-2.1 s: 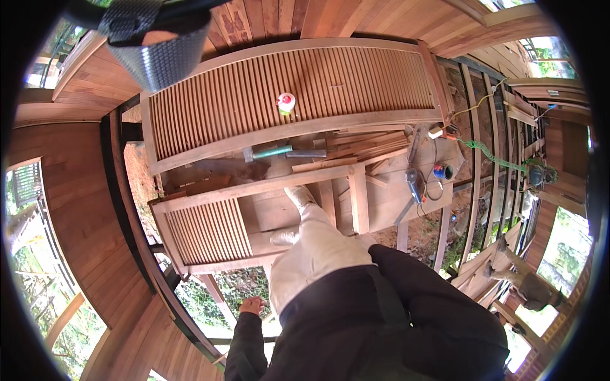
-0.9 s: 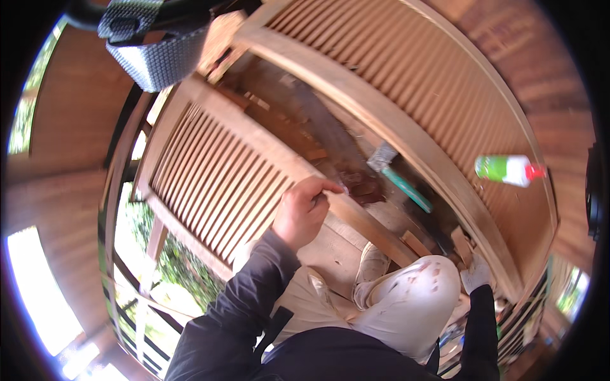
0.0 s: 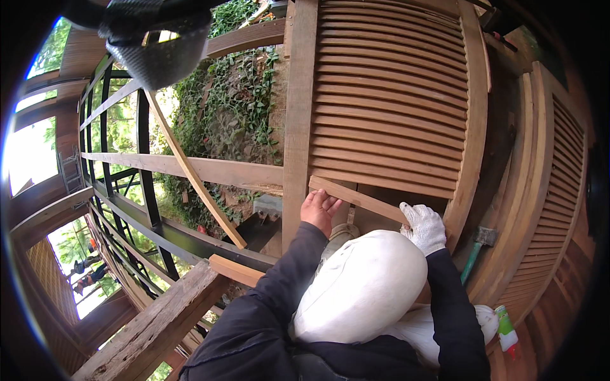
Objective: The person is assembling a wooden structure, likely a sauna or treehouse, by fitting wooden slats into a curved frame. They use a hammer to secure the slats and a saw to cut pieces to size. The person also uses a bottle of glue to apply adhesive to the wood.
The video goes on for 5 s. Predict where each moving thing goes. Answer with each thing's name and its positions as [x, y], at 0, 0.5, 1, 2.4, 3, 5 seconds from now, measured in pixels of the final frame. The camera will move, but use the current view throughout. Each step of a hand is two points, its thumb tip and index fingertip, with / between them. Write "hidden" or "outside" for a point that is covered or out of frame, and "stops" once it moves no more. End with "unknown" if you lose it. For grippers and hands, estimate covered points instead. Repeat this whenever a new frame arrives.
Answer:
green-handled hammer: [476, 252] [476, 252] [476, 252] [477, 247] [459, 236] [468, 246]
thin wooden slat: [364, 201] [373, 201] [376, 196] [385, 194] [384, 195] [367, 191]
left hand: [322, 190]/[324, 187] [320, 189]/[324, 188] [322, 186]/[322, 184] [419, 211]/[442, 198] [418, 211]/[442, 197] [430, 219]/[440, 202]
right hand: [406, 226]/[403, 205] [408, 218]/[405, 199] [406, 214]/[405, 193] [469, 255]/[473, 254] [446, 242]/[453, 236] [446, 250]/[447, 244]

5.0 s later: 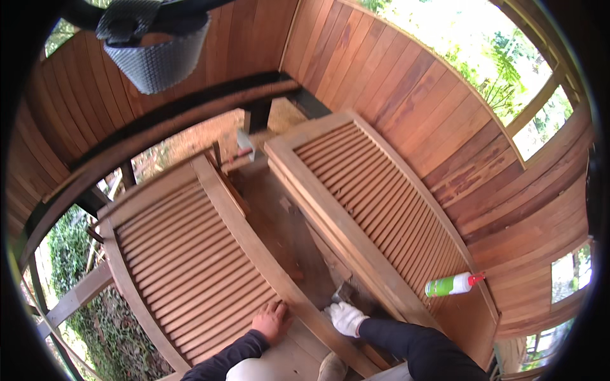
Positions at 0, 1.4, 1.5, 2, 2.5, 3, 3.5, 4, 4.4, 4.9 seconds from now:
green-handled hammer: [341, 301] [362, 305] stops
thin wooden slat: [234, 347] [265, 378] [272, 372] [316, 334] [331, 343] [349, 337] [334, 322] [260, 306] [262, 285] [259, 284]
thin wooden slat: hidden hidden hidden hidden [411, 373] [424, 340] [348, 319] [261, 309] [265, 287] [263, 285]
left hand: [291, 322]/[286, 306] [316, 374]/[313, 365] [319, 357]/[316, 346] [327, 281]/[324, 275] [342, 299]/[344, 296] [363, 309]/[365, 307] [354, 305]/[350, 302] [297, 300]/[298, 280] [242, 298]/[243, 280] [242, 294]/[243, 281]
right hand: [334, 318]/[331, 314] [331, 323]/[331, 320] [327, 320]/[326, 318] [384, 349]/[386, 345] [398, 370]/[399, 368] [437, 347]/[438, 342] [369, 300]/[369, 291] [316, 282]/[310, 281] [320, 265]/[318, 270] [318, 267]/[314, 266]

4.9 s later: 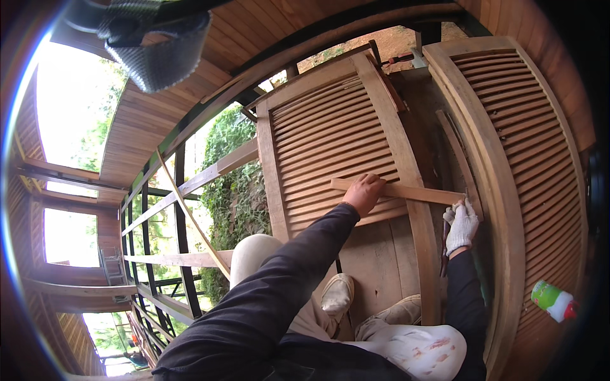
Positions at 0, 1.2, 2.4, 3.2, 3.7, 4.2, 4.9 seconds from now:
hand saw with reddish-brown handle: [443, 214] [448, 204] [425, 203] [421, 207] [423, 208] [420, 217] [425, 204]
thin wooden slat: [397, 190] [379, 184] [353, 183] [355, 182] stops
thin wooden slat: [400, 193] [382, 187] [354, 187] stops
left hand: [377, 194]/[384, 181] [432, 190]/[434, 173] [408, 174]/[409, 160] [407, 168]/[405, 161] [407, 166]/[403, 163] [407, 167]/[404, 163] [412, 168]/[409, 164]
right hand: [461, 200]/[457, 197] [434, 261]/[445, 262] [425, 265]/[431, 262] [422, 276]/[431, 266] [427, 277]/[433, 269] [425, 284]/[431, 279] [431, 273]/[436, 271]

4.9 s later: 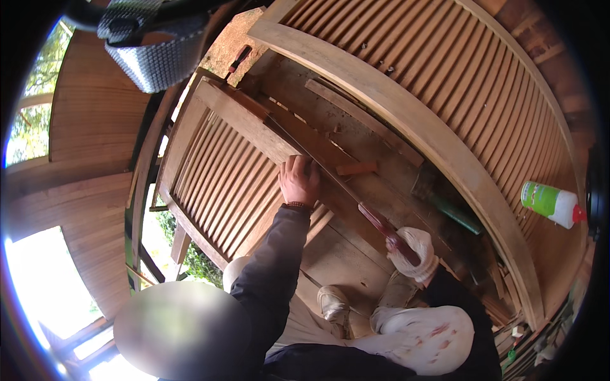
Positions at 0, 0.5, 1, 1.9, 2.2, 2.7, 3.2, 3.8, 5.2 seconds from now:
hand saw with reddish-brown handle: [348, 191] [371, 197] [364, 190] [361, 187] [370, 194] [368, 192] [369, 195] [383, 192] [360, 207]
thin wooden slat: [272, 214] [276, 214] [278, 215] [276, 216] [275, 216] [276, 216] [274, 216] [269, 217] [262, 206]
left hand: [315, 163]/[309, 161] [321, 167]/[312, 156] [322, 170]/[314, 157] [323, 169]/[313, 156] [323, 169]/[314, 156] [323, 169]/[313, 156] [323, 168]/[313, 156] [309, 171]/[296, 158] [311, 165]/[305, 158]
right hand: [394, 255]/[397, 250] [410, 256]/[413, 253] [407, 249]/[411, 249] [406, 246]/[407, 247] [408, 257]/[412, 257] [411, 252]/[414, 253] [410, 257]/[412, 255] [413, 251]/[415, 253] [406, 268]/[411, 266]

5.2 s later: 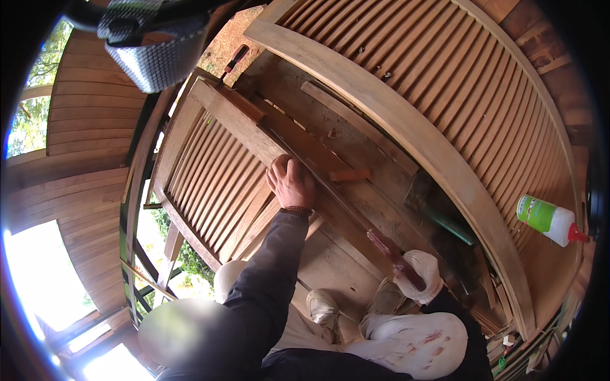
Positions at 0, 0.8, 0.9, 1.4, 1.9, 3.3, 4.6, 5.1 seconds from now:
hand saw with reddish-brown handle: [353, 212] [366, 226] [348, 208] [354, 208] [373, 225] [367, 209] [343, 165] [343, 165]
thin wooden slat: [266, 218] [265, 218] [263, 216] [264, 220] [267, 221] [268, 223] [320, 264] [312, 274]
left hand: [305, 167]/[299, 161] [303, 166]/[298, 159] [303, 166]/[298, 158] [306, 170]/[302, 160] [307, 169]/[303, 160] [307, 164]/[302, 163] [320, 274]/[317, 257] [311, 281]/[309, 264]
right hand: [396, 276]/[402, 274] [400, 277]/[405, 277] [397, 272]/[402, 271] [395, 270]/[400, 270] [401, 279]/[407, 279] [400, 266]/[405, 261] [370, 210]/[369, 214] [364, 243]/[364, 242]

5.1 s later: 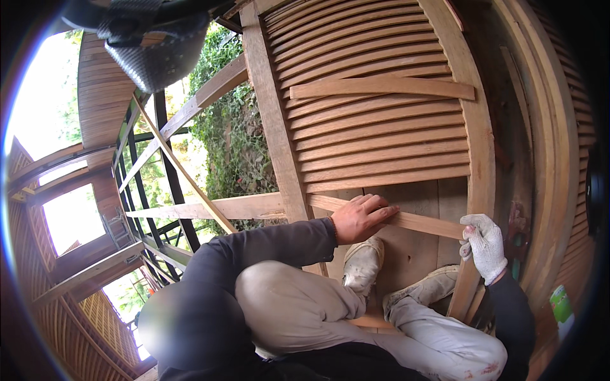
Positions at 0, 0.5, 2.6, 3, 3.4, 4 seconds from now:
green-handled hammer: hidden hidden [510, 243] [495, 231] [483, 224] [484, 222]
thin wooden slat: [393, 218] [394, 207] [388, 191] stops
left hand: [383, 226]/[400, 206] [377, 216]/[394, 195] [415, 203]/[447, 186] [420, 200]/[448, 183] unknown
right hand: [471, 224]/[467, 222] [468, 209]/[465, 206] [500, 261]/[507, 253] [476, 246]/[484, 237] [468, 240]/[482, 230] [468, 240]/[480, 231]

